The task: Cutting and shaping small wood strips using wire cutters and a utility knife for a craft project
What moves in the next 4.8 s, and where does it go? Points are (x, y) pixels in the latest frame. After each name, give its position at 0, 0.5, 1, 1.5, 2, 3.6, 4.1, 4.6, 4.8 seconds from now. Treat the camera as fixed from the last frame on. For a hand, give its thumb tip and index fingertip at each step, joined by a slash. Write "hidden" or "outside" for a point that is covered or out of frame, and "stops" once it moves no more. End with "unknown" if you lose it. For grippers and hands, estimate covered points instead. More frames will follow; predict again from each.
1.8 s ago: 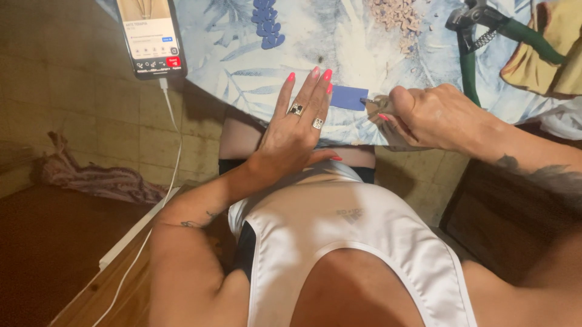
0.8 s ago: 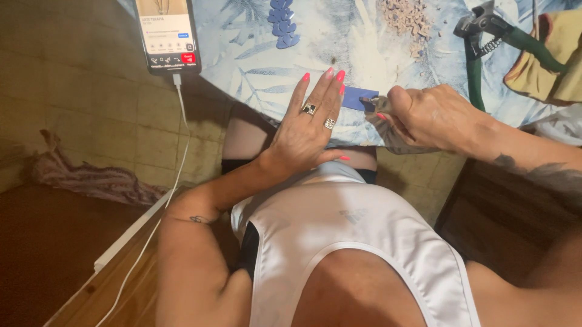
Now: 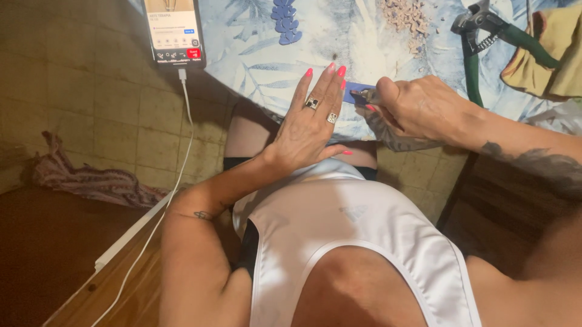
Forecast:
clear-handled scoring cutter: (371, 96) (397, 75) (408, 103) (394, 147) (408, 142) hidden hidden hidden hidden
left hand: (346, 152)/(343, 86) (352, 143)/(345, 78) (348, 127)/(343, 78) (411, 42)/(462, 12) (389, 93)/outside (365, 116)/(367, 82) (353, 123)/(359, 100) (345, 124)/(352, 103) (350, 121)/(355, 98)
right hand: (375, 112)/(391, 97) (395, 89)/(407, 82) (430, 110)/(432, 93) (409, 127)/(389, 113) (406, 131)/(399, 110) unknown

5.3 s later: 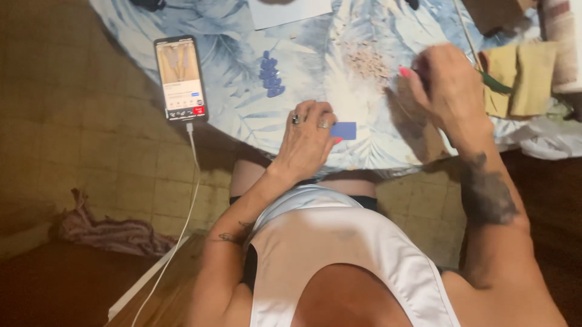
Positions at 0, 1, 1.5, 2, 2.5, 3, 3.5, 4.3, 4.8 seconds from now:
blue tile piece: (342, 131) (354, 129) (342, 110) (329, 88) (306, 91) (334, 103) (334, 103) (331, 95) (346, 96)
black-handled flat-jaw pliers: hidden hidden outside (421, 94) (377, 119) (387, 117) (387, 116) (380, 116) (379, 119)
left hand: (339, 138)/(331, 124) (354, 130)/(358, 124) (346, 113)/(336, 91) (322, 85)/(319, 72) (299, 92)/(295, 78) (329, 101)/(326, 88) (331, 101)/(328, 91) (287, 61)/(321, 84) (293, 60)/(330, 93)

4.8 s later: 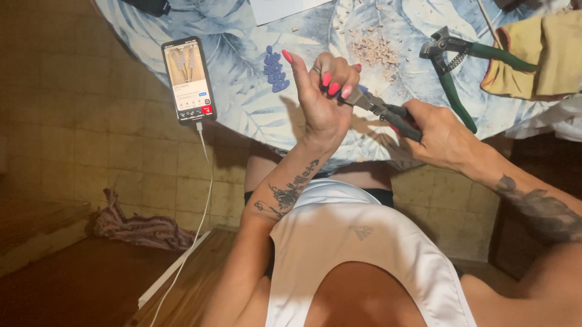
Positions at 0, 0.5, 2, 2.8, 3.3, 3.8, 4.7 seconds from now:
blue tile piece: (350, 89) (352, 93) (356, 89) (356, 103) (362, 108) (350, 101) (345, 104)
black-handled flat-jaw pliers: (384, 111) (400, 113) hidden hidden hidden hidden hidden
green-handled nippers: (459, 62) (459, 62) (459, 62) (459, 62) (462, 54) (494, 59) (397, 94)
left hand: (288, 57)/(327, 88) (348, 85)/(358, 75) (355, 83)/(356, 77) (353, 92)/(351, 93) (364, 104)/(360, 101) (349, 99)/(341, 91) (346, 102)/(338, 97)
right hand: (392, 133)/(413, 126) (418, 138)/(425, 112) (386, 20)/(390, 20) (434, 17)/(454, 14) (469, 78)/(481, 83) (504, 90)/(512, 103) (428, 109)/(428, 84)

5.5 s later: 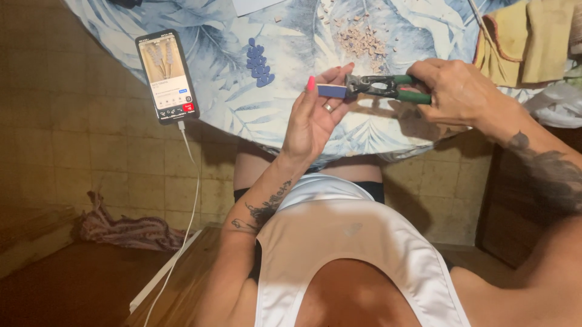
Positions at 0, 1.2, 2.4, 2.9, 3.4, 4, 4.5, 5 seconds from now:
blue tile piece: (332, 91) (343, 125) outside outside (358, 3) (360, 1) (361, 7) (357, 8)
green-handled nippers: (387, 88) (422, 65) outside (399, 7) (399, 11) (401, 10) (401, 13) (397, 15)
left hand: (312, 82)/(339, 70) (353, 135)/(336, 122) outside outside outside/(344, 19) outside/(343, 22) outside/(347, 20) (353, 2)/(347, 20)
right hand: (421, 99)/(420, 86) (420, 84)/(424, 75) (413, 16)/(411, 5) (415, 21)/(411, 13) (413, 26)/(418, 18) (410, 25)/(408, 10) (407, 32)/(415, 19) (403, 30)/(406, 11)

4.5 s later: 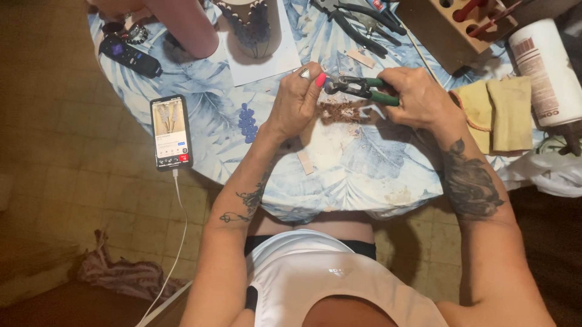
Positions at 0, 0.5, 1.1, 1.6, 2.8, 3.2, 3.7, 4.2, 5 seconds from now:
blue tile piece: (326, 83) (324, 83) (324, 87) (326, 82) (323, 92) (323, 97) (323, 78) (323, 81) (324, 86)
left hand: (320, 75)/(317, 92) (320, 79)/(318, 92) (320, 82)/(320, 96) (320, 78)/(321, 92) (318, 86)/(309, 102) (321, 93)/(309, 104) (320, 81)/(322, 92) (317, 80)/(322, 89) (319, 85)/(320, 97)
right hand: (378, 102)/(385, 92) (376, 100)/(378, 85) (378, 105)/(381, 92) (375, 102)/(380, 90) (382, 104)/(379, 91) (387, 104)/(376, 87) (372, 102)/(373, 88) (370, 100)/(368, 83) (370, 104)/(373, 88)

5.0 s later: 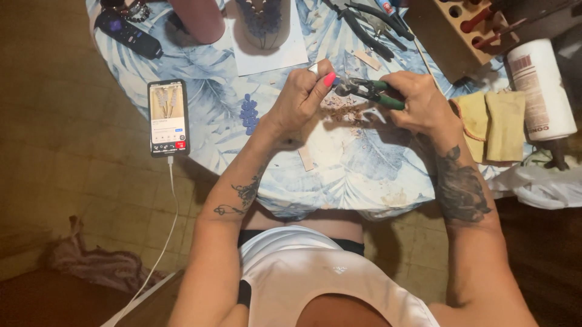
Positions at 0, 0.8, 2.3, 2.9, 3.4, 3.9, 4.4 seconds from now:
left hand: (331, 79)/(331, 92) (332, 77)/(327, 95) (332, 76)/(320, 101) (332, 78)/(320, 95) (331, 76)/(329, 90) (334, 76)/(326, 91) (334, 77)/(324, 93)
right hand: (376, 104)/(380, 89) (384, 101)/(385, 97) (383, 102)/(385, 98) (386, 101)/(381, 90) (388, 100)/(385, 95) (386, 102)/(392, 98) (386, 100)/(381, 87)

